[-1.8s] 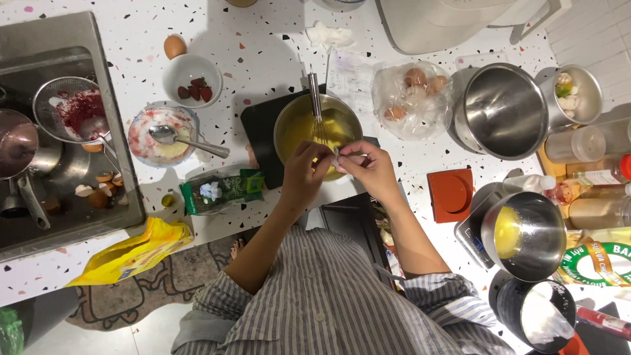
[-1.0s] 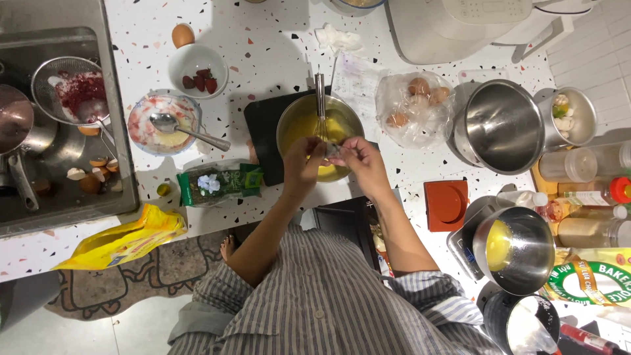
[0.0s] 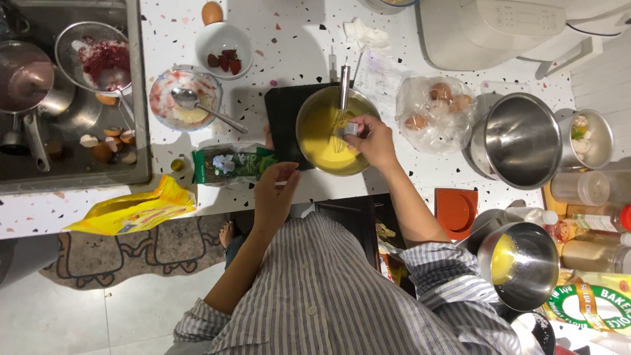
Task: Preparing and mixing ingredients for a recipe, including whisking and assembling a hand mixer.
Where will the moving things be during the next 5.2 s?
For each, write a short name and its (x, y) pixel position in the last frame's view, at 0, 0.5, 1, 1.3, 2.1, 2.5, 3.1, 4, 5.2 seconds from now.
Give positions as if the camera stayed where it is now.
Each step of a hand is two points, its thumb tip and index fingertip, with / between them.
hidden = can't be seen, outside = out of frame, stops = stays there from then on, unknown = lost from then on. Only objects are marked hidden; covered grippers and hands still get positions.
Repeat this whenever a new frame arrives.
small white sachet: (350, 129) (347, 131) (372, 123) (326, 140) (134, 213) hidden hidden hidden hidden
yellow pouch: (136, 209) (136, 209) (136, 209) (136, 209) (128, 212) (135, 210) (155, 210) (172, 207) (182, 207)
green tea packet: (234, 165) (234, 165) (234, 165) (234, 165) (234, 165) (234, 165) (226, 160) (142, 231) (192, 221)
left hand: (296, 173)/(294, 166) (288, 180)/(287, 173) (228, 213)/(220, 201) (111, 235)/(98, 224) (140, 229)/(114, 206) (140, 228)/(110, 201) (142, 239)/(124, 219) (153, 243)/(139, 214) (141, 249)/(140, 242)
right hand: (346, 137)/(350, 125) (349, 136)/(353, 132) (369, 130)/(369, 120) (321, 146)/(329, 134) (148, 211)/(139, 203) (160, 219)/(140, 195) (246, 175)/(232, 144) (170, 242)/(163, 229) (201, 210)/(200, 208)

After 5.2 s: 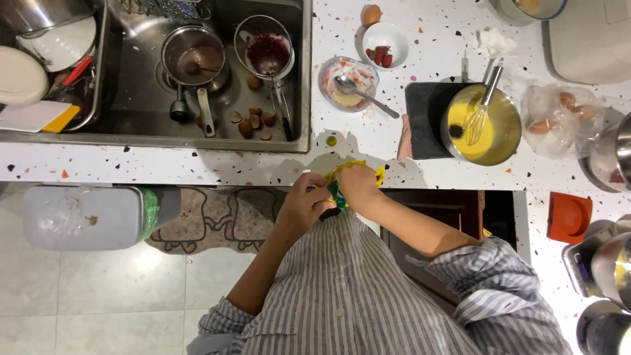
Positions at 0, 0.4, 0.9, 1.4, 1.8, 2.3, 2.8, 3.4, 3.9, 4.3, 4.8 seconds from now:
yellow pouch: (350, 176) (334, 190) (341, 198) (408, 171) (485, 48) (463, 20) (462, 30) stops
steel mixing bowl of yellow batter: (482, 124) (482, 124) (482, 124) (482, 124) (482, 124) (482, 124) (478, 125) (479, 129) (454, 160) (451, 177) (466, 204)
metal whisk: (486, 101) (486, 101) (486, 101) (486, 101) (486, 101) (499, 114) (493, 146) (503, 152) (491, 168) (483, 216) (485, 225)
left hand: (330, 203)/(329, 198) (328, 198)/(322, 193) (330, 192)/(328, 185) (401, 155)/(401, 142) (506, 8)/outside (467, 20)/(471, 0) (448, 141)/(424, 118) (461, 152)/(442, 131) (415, 177)/(416, 168) (416, 188)/(417, 165) (424, 205)/(426, 179)
right hand: (348, 183)/(345, 182) (352, 196)/(339, 188) (378, 199)/(370, 169) (470, 176)/(472, 171) (534, 61)/(545, 49) (496, 114)/(502, 106) (493, 147)/(497, 145) (511, 150)/(511, 149) (494, 172)/(497, 170) (486, 217)/(487, 217) (488, 224)/(489, 227)

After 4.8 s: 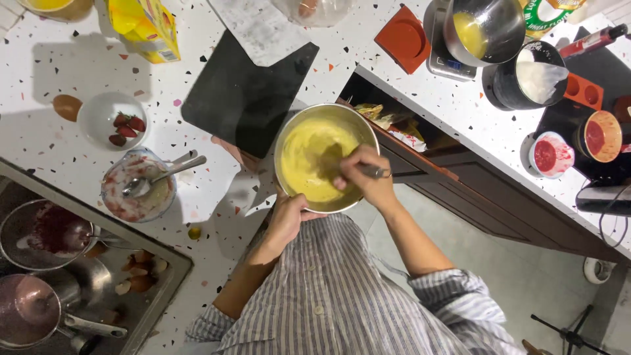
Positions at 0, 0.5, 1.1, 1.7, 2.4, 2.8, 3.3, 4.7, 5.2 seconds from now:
steel mixing bowl of yellow batter: (326, 159) (320, 157) (320, 154) (337, 153) (324, 154) (327, 156) (330, 157) (249, 94) (266, 91)
metal whisk: (351, 167) (379, 149) (372, 163) (362, 162) (387, 151) (391, 156) (389, 154) (294, 102) (294, 102)
left hand: (303, 200)/(284, 170) (301, 199)/(282, 167) (303, 196)/(283, 163) (311, 195)/(291, 161) (304, 197)/(281, 165) (306, 198)/(284, 165) (310, 198)/(295, 168) (258, 136)/(255, 123) (275, 197)/(246, 196)
right hand: (351, 164)/(354, 166) (371, 151)/(374, 154) (369, 159)/(372, 165) (361, 156)/(364, 161) (380, 150)/(383, 156) (391, 151)/(391, 159) (388, 153)/(389, 157) (383, 200)/(388, 179) (359, 196)/(357, 189)

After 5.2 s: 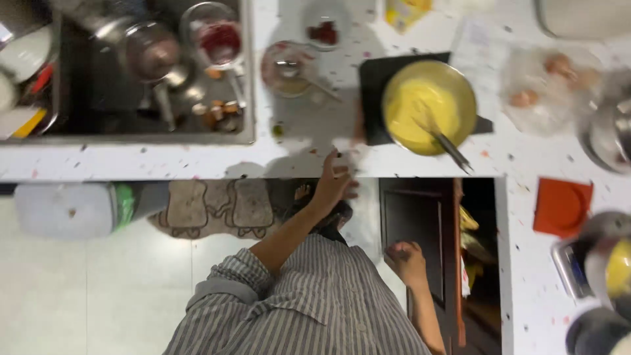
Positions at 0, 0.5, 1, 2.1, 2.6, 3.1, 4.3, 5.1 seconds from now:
left hand: (347, 175)/(330, 152) (211, 235)/(195, 229) (83, 273)/(75, 268) (28, 263)/(28, 264) (37, 267)/(37, 269) (36, 243)/(34, 239) outside unknown
right hand: (388, 251)/(392, 246) (289, 214)/(291, 204) (163, 198)/(170, 190) (28, 60)/(32, 50) outside (5, 30)/(16, 25) (44, 205)/(55, 205) (69, 172)/(64, 161)

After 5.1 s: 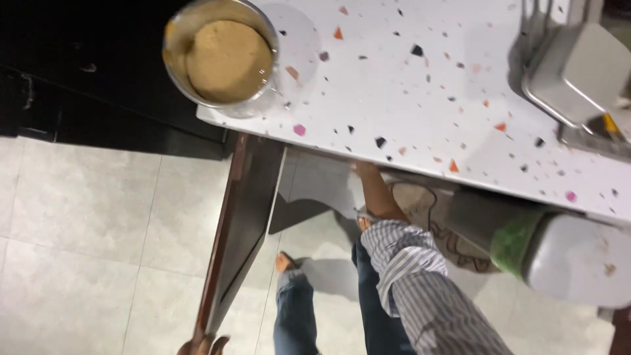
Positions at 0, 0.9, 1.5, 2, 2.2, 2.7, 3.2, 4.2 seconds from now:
dark brown cabinet door: hidden hidden (227, 223) (232, 220) (233, 220) (227, 225) (226, 232) (224, 240)
wooden drawer with whisks and white utensils: hidden (349, 187) (333, 213) stops
wooden drawer with cup and small steel bowl: hidden hidden hidden hidden hidden (365, 186) (350, 212) (357, 174)
right hand: (383, 154)/(375, 137) (337, 228)/(339, 214) (373, 175)/(372, 177) (381, 143)/(375, 147) (380, 144)/(376, 143) (352, 231)/(350, 228) (335, 284)/(333, 284) (349, 226)/(345, 221)

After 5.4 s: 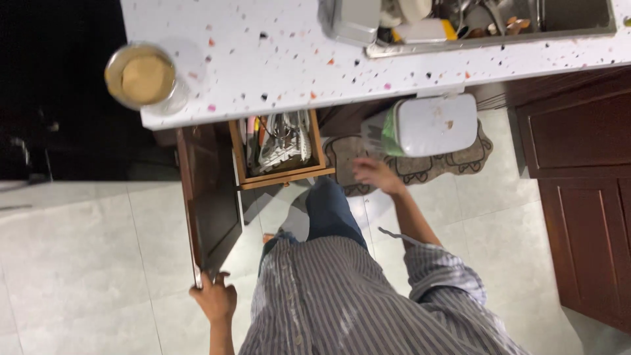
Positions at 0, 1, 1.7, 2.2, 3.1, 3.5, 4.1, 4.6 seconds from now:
dark brown cabinet door: (207, 199) (256, 127) (256, 127) (256, 127) (256, 127) (256, 127) (256, 127) hidden
small cream bowl: (414, 8) outside (367, 5) outside (376, 4) stops
round cream lid with grey slot: hidden (381, 2) (399, 8) outside (405, 9) (401, 28) (403, 23) (402, 20)
left hand: (224, 287)/(226, 275) (398, 67)/(397, 61) (380, 40)/(367, 34) outside/(373, 5) (373, 16)/(375, 35) (371, 46)/(369, 58) (376, 46)/(372, 52) (378, 44)/(368, 52)
right hand: (359, 170)/(355, 161) outside outside outside outside outside outside outside

